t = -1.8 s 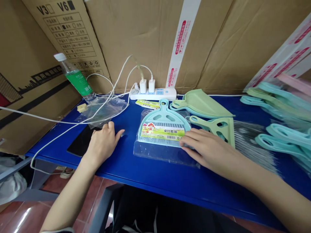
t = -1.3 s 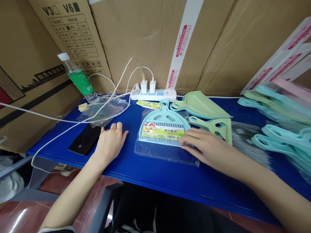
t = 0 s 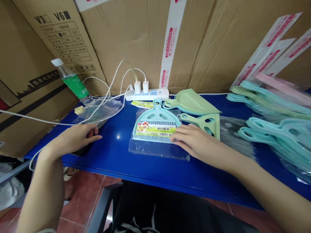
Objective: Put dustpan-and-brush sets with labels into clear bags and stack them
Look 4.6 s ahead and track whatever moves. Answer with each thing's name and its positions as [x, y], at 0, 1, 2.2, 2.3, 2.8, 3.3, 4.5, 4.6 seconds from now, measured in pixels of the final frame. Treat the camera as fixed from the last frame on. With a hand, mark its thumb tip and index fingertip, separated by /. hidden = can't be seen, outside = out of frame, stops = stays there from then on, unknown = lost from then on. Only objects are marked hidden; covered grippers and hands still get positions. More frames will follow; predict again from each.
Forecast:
left hand: [102, 136]/[96, 138] [83, 146]/[71, 141] [119, 133]/[104, 137] [121, 132]/[107, 136] [133, 129]/[126, 138] [141, 133]/[137, 138] [145, 148]/[143, 152] [145, 146]/[143, 150]
right hand: [174, 139]/[171, 146] [174, 139]/[171, 146] [172, 141]/[171, 145] [173, 141]/[171, 146] [173, 140]/[172, 146] [172, 139]/[171, 146] [170, 147]/[164, 144] [168, 148]/[161, 143]

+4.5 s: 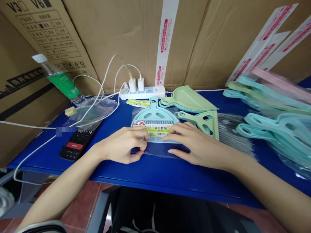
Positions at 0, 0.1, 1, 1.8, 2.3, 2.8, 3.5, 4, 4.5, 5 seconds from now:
left hand: [143, 151]/[141, 155] [143, 149]/[140, 154] [143, 139]/[140, 140] [140, 130]/[140, 133] [139, 129]/[140, 131] [140, 129]/[151, 129] [136, 130]/[147, 131] [125, 123]/[134, 129] [139, 127]/[133, 131] [146, 136]/[148, 138]
right hand: [168, 149]/[162, 145] [167, 149]/[159, 145] [176, 133]/[165, 139] [175, 130]/[163, 127] [173, 129]/[166, 130] [174, 129]/[162, 134] [175, 130]/[163, 133] [180, 131]/[179, 135] [175, 127]/[179, 134] [162, 143]/[159, 136]

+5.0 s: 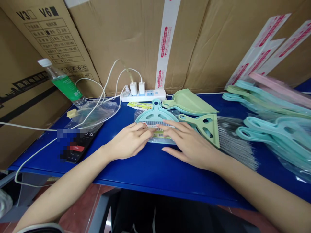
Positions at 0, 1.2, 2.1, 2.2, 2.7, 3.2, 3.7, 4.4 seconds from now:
left hand: [147, 139]/[149, 140] [135, 127]/[131, 131] [146, 140]/[155, 137] [146, 140]/[154, 138] [147, 142]/[158, 137] [149, 142]/[158, 135] [151, 140]/[155, 136] [136, 130]/[137, 131]
right hand: [163, 145]/[159, 139] [175, 134]/[179, 139] [169, 139]/[163, 139] [168, 138]/[164, 138] [167, 143]/[158, 140] [165, 143]/[159, 140] [167, 140]/[162, 141] [177, 132]/[179, 137]

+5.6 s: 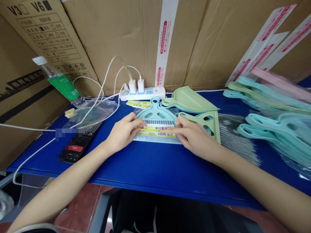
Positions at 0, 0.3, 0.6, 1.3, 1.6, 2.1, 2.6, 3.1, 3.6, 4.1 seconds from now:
left hand: [137, 127]/[144, 127] [138, 131]/[154, 135] [139, 130]/[154, 134] [144, 134]/[159, 132] [144, 135]/[158, 130] [143, 133]/[154, 129] [142, 132]/[152, 128] [139, 131]/[147, 128] [130, 133]/[144, 131] [123, 131]/[136, 131]
right hand: [177, 130]/[159, 133] [178, 131]/[159, 133] [179, 129]/[165, 131] [167, 139]/[161, 136] [167, 139]/[159, 135] [168, 139]/[158, 135] [169, 137]/[157, 134] [172, 136]/[159, 134] stops

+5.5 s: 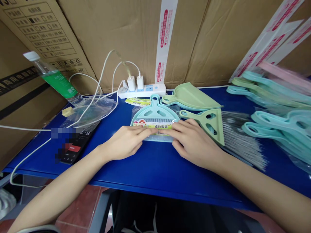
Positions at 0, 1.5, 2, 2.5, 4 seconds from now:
left hand: [139, 138]/[157, 132] [136, 140]/[152, 135] [136, 140]/[152, 135] [140, 140]/[153, 136] [137, 133]/[152, 127]
right hand: [173, 135]/[157, 133] [181, 132]/[169, 135] [186, 131]/[176, 135] [185, 128]/[179, 134] [176, 133]/[162, 131]

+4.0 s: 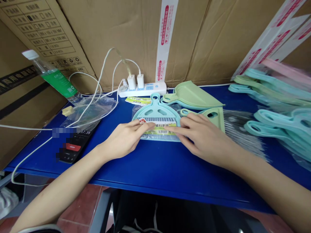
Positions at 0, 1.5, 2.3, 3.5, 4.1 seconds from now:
left hand: [137, 132]/[153, 126] [150, 130]/[134, 110] [138, 131]/[139, 112] [137, 131]/[141, 111] [138, 122]/[136, 112]
right hand: [177, 132]/[163, 130] [162, 133]/[171, 104] [167, 134]/[171, 106] [172, 126]/[171, 106] [181, 118]/[182, 105]

